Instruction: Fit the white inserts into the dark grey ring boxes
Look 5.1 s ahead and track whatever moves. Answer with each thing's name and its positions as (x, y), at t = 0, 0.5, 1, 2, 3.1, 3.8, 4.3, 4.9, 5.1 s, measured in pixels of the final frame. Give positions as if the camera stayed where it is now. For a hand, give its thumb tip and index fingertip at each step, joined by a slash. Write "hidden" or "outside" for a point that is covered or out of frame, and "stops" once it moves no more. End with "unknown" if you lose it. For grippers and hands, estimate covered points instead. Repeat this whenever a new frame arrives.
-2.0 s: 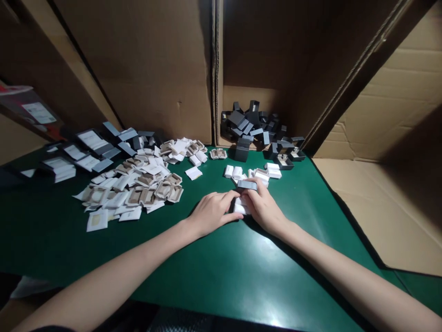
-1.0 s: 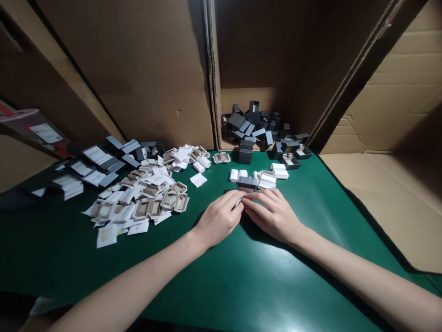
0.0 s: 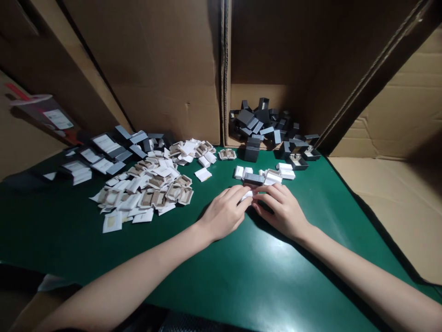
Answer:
white lid liner insert: hidden hidden hidden hidden hidden (217, 184) (245, 190) (256, 197) (255, 198)
left hand: (242, 207)/(254, 201) (243, 206)/(253, 198) (225, 194)/(239, 184) (240, 187)/(245, 169) (186, 168)/(187, 169) (214, 187)/(224, 177) (240, 193)/(238, 188) (253, 204)/(252, 195) (252, 208)/(247, 166)
right hand: (256, 204)/(252, 200) (266, 195)/(262, 196) (274, 190)/(271, 190) (267, 201)/(261, 205) (266, 204)/(260, 210) (257, 213)/(245, 207) (259, 205)/(250, 200) (265, 201)/(265, 193) (266, 202)/(262, 196)

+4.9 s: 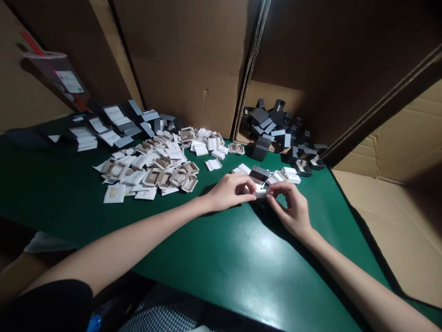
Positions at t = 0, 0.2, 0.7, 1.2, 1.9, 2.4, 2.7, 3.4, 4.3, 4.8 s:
dark grey ring box: (258, 181) (258, 181) (256, 192) (259, 199) (261, 201) (261, 200) (261, 199) (260, 199) (259, 198) (223, 204)
white ring cushion insert: (249, 188) (249, 186) (250, 195) (257, 200) (259, 204) (259, 202) (259, 201) (258, 201) (257, 202) (222, 212)
left hand: (257, 199)/(257, 189) (254, 202)/(257, 160) (253, 212)/(265, 169) (260, 218)/(265, 173) (262, 221)/(260, 190) (264, 218)/(259, 195) (263, 216)/(260, 196) (263, 218)/(260, 195) (261, 220)/(260, 198) (227, 237)/(222, 199)
right hand: (269, 197)/(271, 190) (269, 198)/(267, 191) (270, 196)/(266, 191) (274, 194)/(266, 185) (268, 194)/(264, 193) (269, 197)/(263, 195) (266, 196)/(262, 197) (270, 197)/(263, 194) (276, 192)/(267, 195) (283, 194)/(274, 199)

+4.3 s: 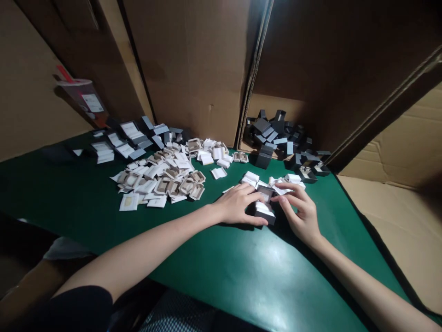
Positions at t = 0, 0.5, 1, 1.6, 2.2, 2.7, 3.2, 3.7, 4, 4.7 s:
dark grey ring box: (264, 205) (230, 210) (70, 166) stops
white ring cushion insert: (263, 208) (229, 217) (69, 168) stops
dark grey ring box: (307, 172) (307, 172) (307, 172) (307, 172) (307, 172) (307, 172) (297, 171) (287, 193) (245, 215) (246, 191)
left hand: (268, 226)/(266, 204) (235, 242)/(229, 205) (88, 187)/(70, 176) (105, 203)/(87, 189) (101, 204)/(102, 197) (100, 200)/(103, 198) (102, 198)/(104, 197) (113, 205)/(118, 195) (199, 206)/(208, 194) (221, 187)/(232, 179)
right hand: (281, 199)/(273, 201) (288, 201)/(280, 206) (279, 203)/(273, 211) (271, 202)/(269, 191) (271, 199)/(268, 191) (291, 185)/(290, 179) (303, 184)/(297, 179) (281, 207)/(277, 207) (253, 236)/(243, 234) (259, 220)/(249, 209)

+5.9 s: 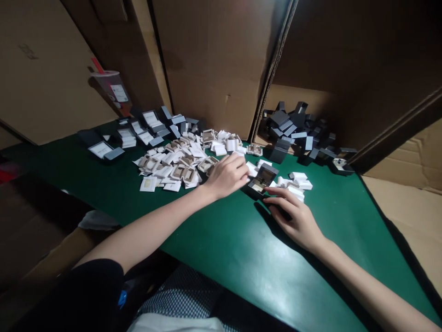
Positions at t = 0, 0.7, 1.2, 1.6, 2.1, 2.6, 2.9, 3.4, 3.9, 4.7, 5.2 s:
dark grey ring box: (262, 182) (271, 181) (270, 181) (272, 182) (273, 182) (274, 182) (273, 179) (274, 180) (273, 181) (273, 184) (270, 186)
left hand: (247, 173)/(246, 175) (260, 195)/(262, 195) (259, 198)/(266, 199) (258, 198)/(268, 199) (257, 198)/(268, 198) (256, 198)/(267, 197) (257, 197)/(269, 196) (261, 200)/(269, 196) (262, 205)/(268, 201) (264, 203)/(266, 201) (250, 174)/(257, 172)
right hand: (273, 209)/(264, 203) (275, 209)/(266, 205) (279, 201)/(271, 194) (277, 203)/(267, 193) (277, 203)/(269, 190) (282, 204)/(268, 194) (280, 204)/(266, 192) (284, 204)/(269, 190) (278, 203)/(272, 192) (280, 205)/(271, 194) (281, 204)/(268, 194)

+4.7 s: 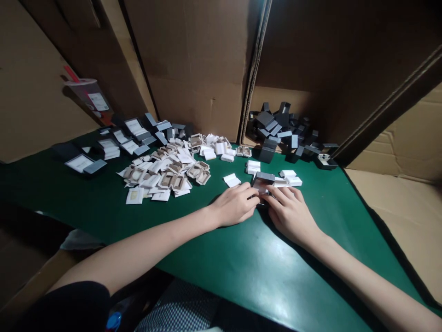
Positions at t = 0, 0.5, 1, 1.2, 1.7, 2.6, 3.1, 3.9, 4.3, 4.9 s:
dark grey ring box: (262, 186) (260, 189) (255, 190) (253, 194) (254, 195) (253, 195) (253, 195) (253, 195) (256, 188) (254, 197)
white ring cushion insert: (261, 194) (257, 193) (253, 196) (253, 199) (255, 200) (253, 198) hidden hidden hidden hidden
white lid liner insert: hidden (228, 157) (232, 159) (232, 170) (230, 171) (240, 174) (259, 186) stops
left hand: (255, 206)/(258, 203) (239, 178)/(247, 175) (227, 173)/(234, 158) (229, 176)/(236, 168) (230, 178)/(234, 175) (241, 181)/(245, 162) (254, 198)/(257, 175) (251, 188)/(259, 185) (254, 208)/(256, 172) (254, 198)/(260, 180)
right hand: (271, 205)/(262, 195) (272, 205)/(259, 196) (270, 207)/(258, 202) (271, 208)/(259, 205) (276, 210)/(262, 208) (264, 203)/(256, 193) (262, 201)/(263, 188) (266, 202)/(269, 188) (271, 196)/(265, 193) (262, 199)/(263, 183)

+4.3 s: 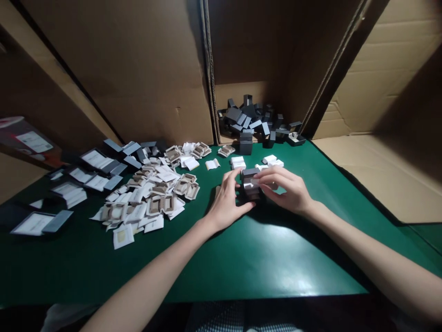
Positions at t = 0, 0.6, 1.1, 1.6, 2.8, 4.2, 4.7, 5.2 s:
dark grey ring box: (250, 184) (250, 193) (241, 190) (251, 184) (250, 184) (250, 188) (251, 187) (255, 186)
left hand: (253, 203)/(244, 169) (251, 194)/(251, 175) (250, 196)/(248, 169) (254, 205)/(246, 168) (248, 202)/(245, 167) (249, 200)/(249, 172) (247, 195)/(247, 194) (246, 196)/(247, 200)
right hand: (265, 187)/(259, 186) (258, 192)/(255, 178) (259, 194)/(256, 177) (260, 196)/(251, 183) (258, 198)/(249, 185) (255, 195)/(249, 193) (258, 193)/(256, 194) (256, 193)/(255, 195)

